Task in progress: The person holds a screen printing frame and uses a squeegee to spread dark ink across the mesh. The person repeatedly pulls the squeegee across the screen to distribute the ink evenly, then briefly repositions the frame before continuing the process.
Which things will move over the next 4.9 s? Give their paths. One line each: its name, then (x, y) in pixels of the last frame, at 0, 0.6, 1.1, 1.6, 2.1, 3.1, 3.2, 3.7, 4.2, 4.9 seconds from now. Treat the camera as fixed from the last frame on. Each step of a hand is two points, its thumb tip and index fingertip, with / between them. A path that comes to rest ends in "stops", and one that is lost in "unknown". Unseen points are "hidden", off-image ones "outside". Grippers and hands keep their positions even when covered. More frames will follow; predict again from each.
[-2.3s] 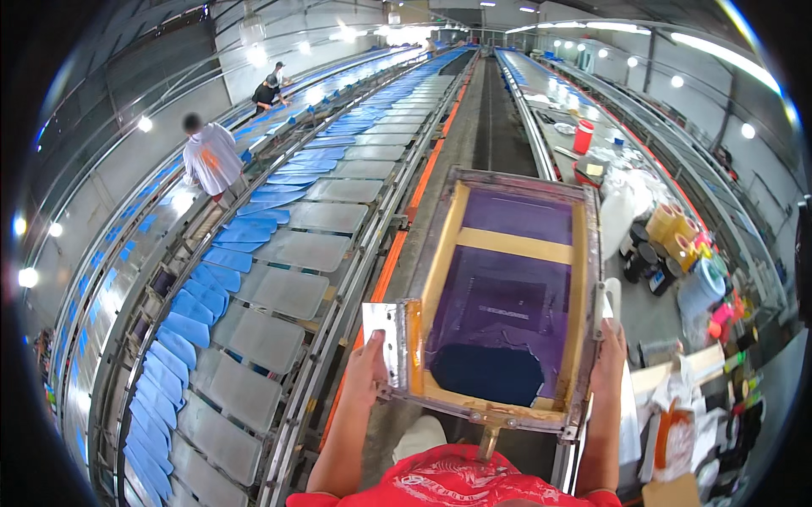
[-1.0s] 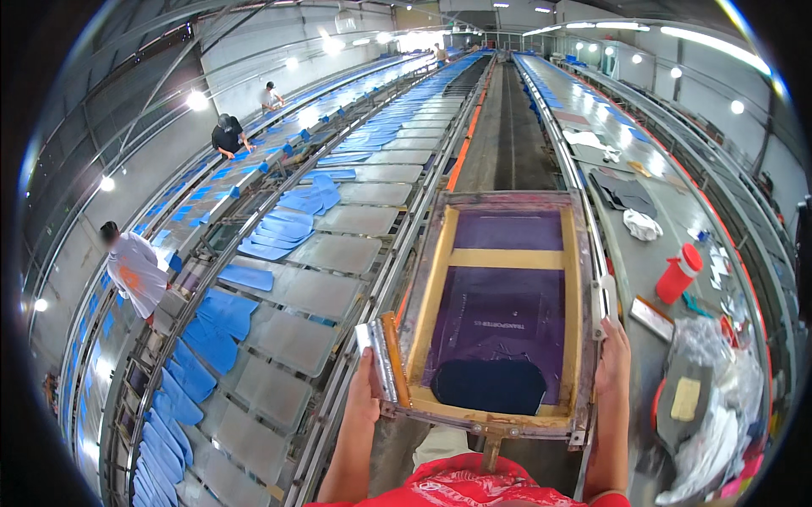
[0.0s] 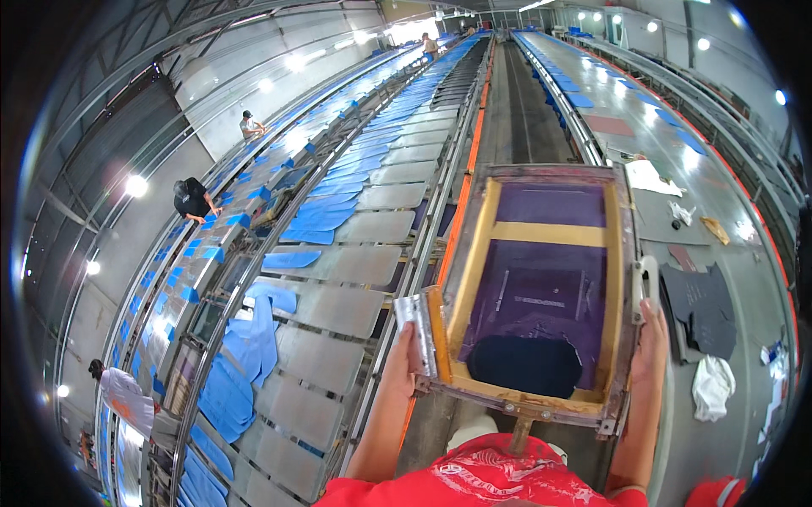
screen printing frame with purple mesh: (540, 292) (498, 154) (511, 102) (512, 63) (590, 81) (611, 121) (608, 122) (611, 138) stops
metal-handled squeegee: (424, 335) (422, 203) (441, 126) (456, 76) (557, 80) (585, 109) (584, 110) (593, 125) (590, 125) (617, 136)
left hand: (406, 324)/(421, 323) (410, 196)/(418, 201) (436, 117)/(435, 125) (449, 67)/(450, 75) (554, 73)/(555, 82) (586, 103)/(585, 112) (585, 104)/(584, 112) (589, 123)/(595, 124) (583, 121)/(588, 123) (612, 133)/(617, 135)
right hand: (647, 304)/(643, 296) (557, 143)/(556, 148) (546, 93)/(548, 99) (541, 58)/(542, 61) (619, 93)/(626, 97) (632, 141)/(633, 144) (629, 143)/(630, 146) (630, 150)/(632, 154) stops

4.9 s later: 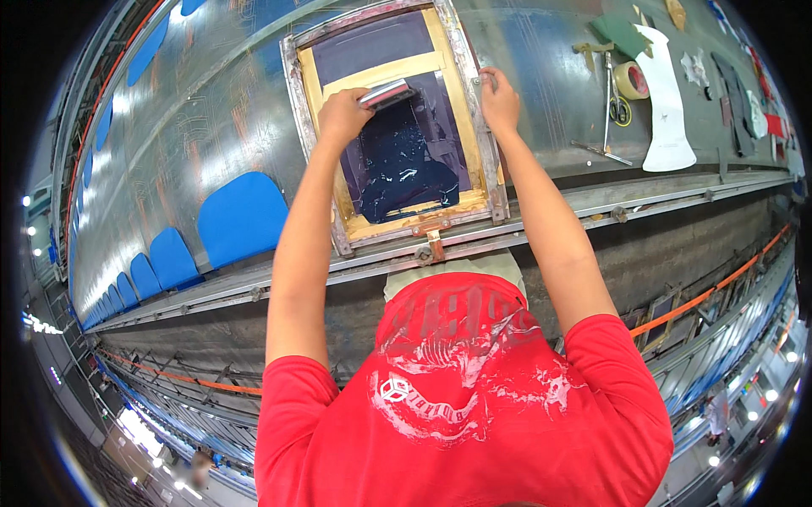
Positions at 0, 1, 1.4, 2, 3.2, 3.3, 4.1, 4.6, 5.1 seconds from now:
screen printing frame with purple mesh: (392, 118) (393, 125) (391, 120) (393, 116) (249, 176) stops
metal-handled squeegee: (383, 95) (412, 175) (390, 97) (416, 168) (243, 225) (241, 223) (246, 173) (244, 166) (262, 227)
left hand: (369, 111)/(370, 96) (389, 175)/(403, 164) (369, 107)/(375, 95) (404, 190)/(412, 168) (242, 241)/(239, 230) (242, 238)/(239, 227) (236, 184)/(238, 176) (232, 176)/(237, 166) (256, 232)/(259, 224)
right hand: (484, 75)/(482, 72) (486, 78)/(485, 75) (483, 78)/(481, 74) (479, 76)/(477, 73) (302, 124)/(306, 121) stops

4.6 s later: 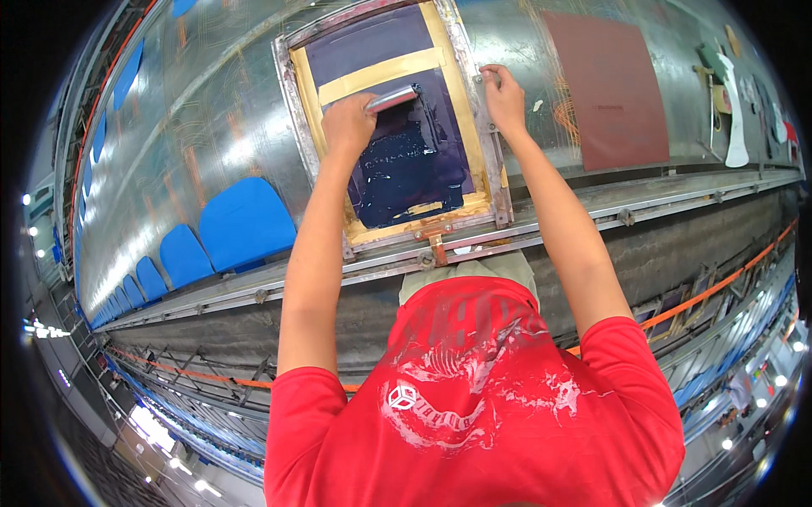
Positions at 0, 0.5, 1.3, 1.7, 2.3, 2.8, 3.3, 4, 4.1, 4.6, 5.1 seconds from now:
screen printing frame with purple mesh: (392, 119) (394, 116) (251, 176) (239, 184) (245, 181) (250, 174) (250, 179) (187, 215) (184, 217) (193, 214) (193, 214)
metal-handled squeegee: (391, 100) (414, 183) (285, 232) (255, 246) (237, 187) (250, 216) (258, 224) (205, 259) (204, 263) (192, 241) (195, 258)
left hand: (369, 112)/(377, 100) (401, 189)/(411, 178) (279, 251)/(281, 233) (250, 264)/(248, 245) (228, 199)/(232, 187) (238, 220)/(242, 211) (248, 230)/(252, 222) (207, 269)/(202, 256) (204, 274)/(199, 261) (187, 248)/(187, 239) (190, 258)/(191, 253)
right hand: (487, 73)/(484, 71) (488, 71)/(485, 68) (309, 121)/(311, 116) (286, 136)/(287, 132) (292, 133)/(295, 129) (302, 135)/(305, 126) (297, 130)/(302, 123) (209, 179)/(213, 173) (204, 183)/(208, 178) (214, 182)/(218, 177) (214, 182)/(219, 177)

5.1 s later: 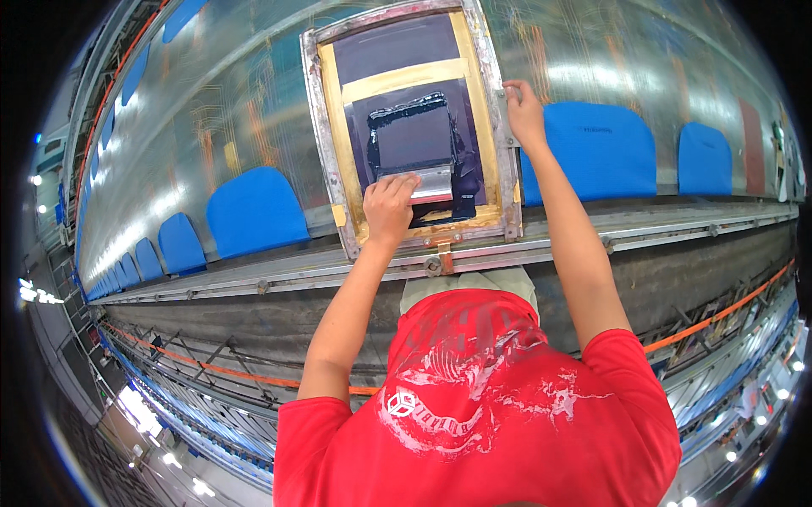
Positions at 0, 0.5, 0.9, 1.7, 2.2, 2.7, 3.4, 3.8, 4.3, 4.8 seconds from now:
screen printing frame with purple mesh: (411, 122) (410, 121) (380, 124) (269, 171) (267, 171) (266, 171) (224, 184) (191, 206) (199, 206) (199, 206)
metal-handled squeegee: (422, 185) (424, 156) (404, 200) (286, 250) (265, 180) (260, 165) (239, 239) (206, 252) (200, 243) (199, 245)
left hand: (402, 185)/(415, 176) (401, 164)/(413, 153) (391, 219)/(397, 194) (280, 261)/(281, 245) (252, 190)/(257, 180) (249, 176)/(253, 166) (237, 250)/(233, 237) (208, 264)/(203, 251) (196, 249)/(196, 241) (194, 246)/(195, 240)
right hand: (507, 87)/(507, 85) (504, 86)/(503, 84) (478, 69)/(478, 67) (327, 122)/(331, 119) (324, 127)/(329, 124) (326, 127)/(330, 124) (257, 139)/(262, 134) (217, 175)/(221, 171) (223, 175)/(227, 171) (222, 177)/(228, 172)

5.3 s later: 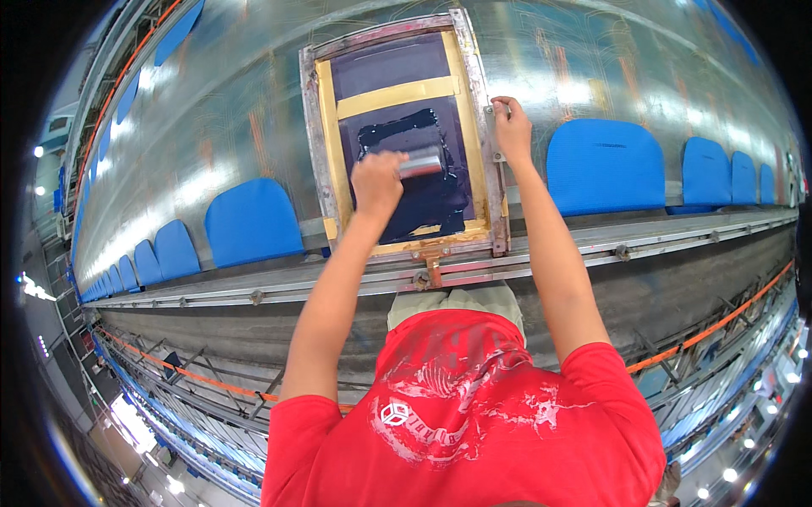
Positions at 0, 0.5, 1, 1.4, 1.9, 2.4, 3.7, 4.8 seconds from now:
screen printing frame with purple mesh: (403, 139) (340, 142) (253, 177) (265, 177) (265, 177) (264, 179) (187, 214) (191, 212)
metal-handled squeegee: (414, 162) (361, 212) (265, 242) (262, 220) (264, 232) (267, 210) (191, 260) (189, 245)
left hand: (391, 170)/(403, 160) (350, 225)/(352, 208) (261, 258)/(261, 239) (250, 226)/(255, 214) (253, 232)/(260, 226) (253, 215)/(260, 207) (187, 263)/(187, 255) (182, 247)/(185, 242)
right hand: (495, 102)/(494, 101) (434, 86)/(434, 84) (311, 134)/(316, 130) (322, 136)/(327, 131) (323, 140)/(329, 135) (321, 137)/(326, 133) (210, 186)/(214, 182) (215, 183)/(219, 179)

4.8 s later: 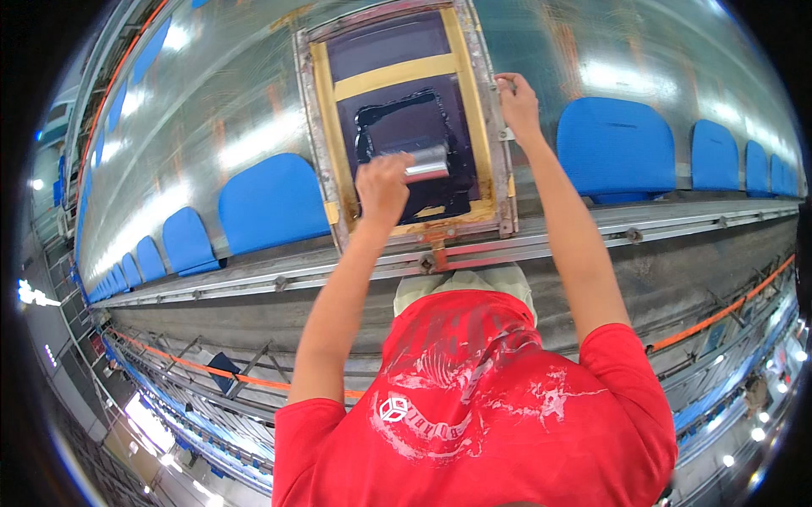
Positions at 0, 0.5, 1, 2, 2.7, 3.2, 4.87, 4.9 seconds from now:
screen printing frame with purple mesh: (403, 118) (325, 135) (281, 159) (283, 160) (256, 163) (196, 200) (206, 197) (202, 197)
metal-handled squeegee: (420, 165) (346, 202) (296, 241) (274, 163) (266, 231) (210, 246) stops
left hand: (395, 168)/(408, 161) (341, 221)/(344, 196) (289, 253)/(291, 236) (260, 175)/(269, 164) (264, 245)/(260, 227) (210, 258)/(206, 243) (205, 251)/(204, 242) (205, 253)/(202, 243)
right hand: (498, 81)/(495, 79) (417, 79)/(419, 79) (346, 109)/(349, 106) (348, 110)/(352, 108) (299, 99)/(307, 95) (222, 162)/(226, 157) (220, 157)/(226, 153) (216, 158)/(221, 153)

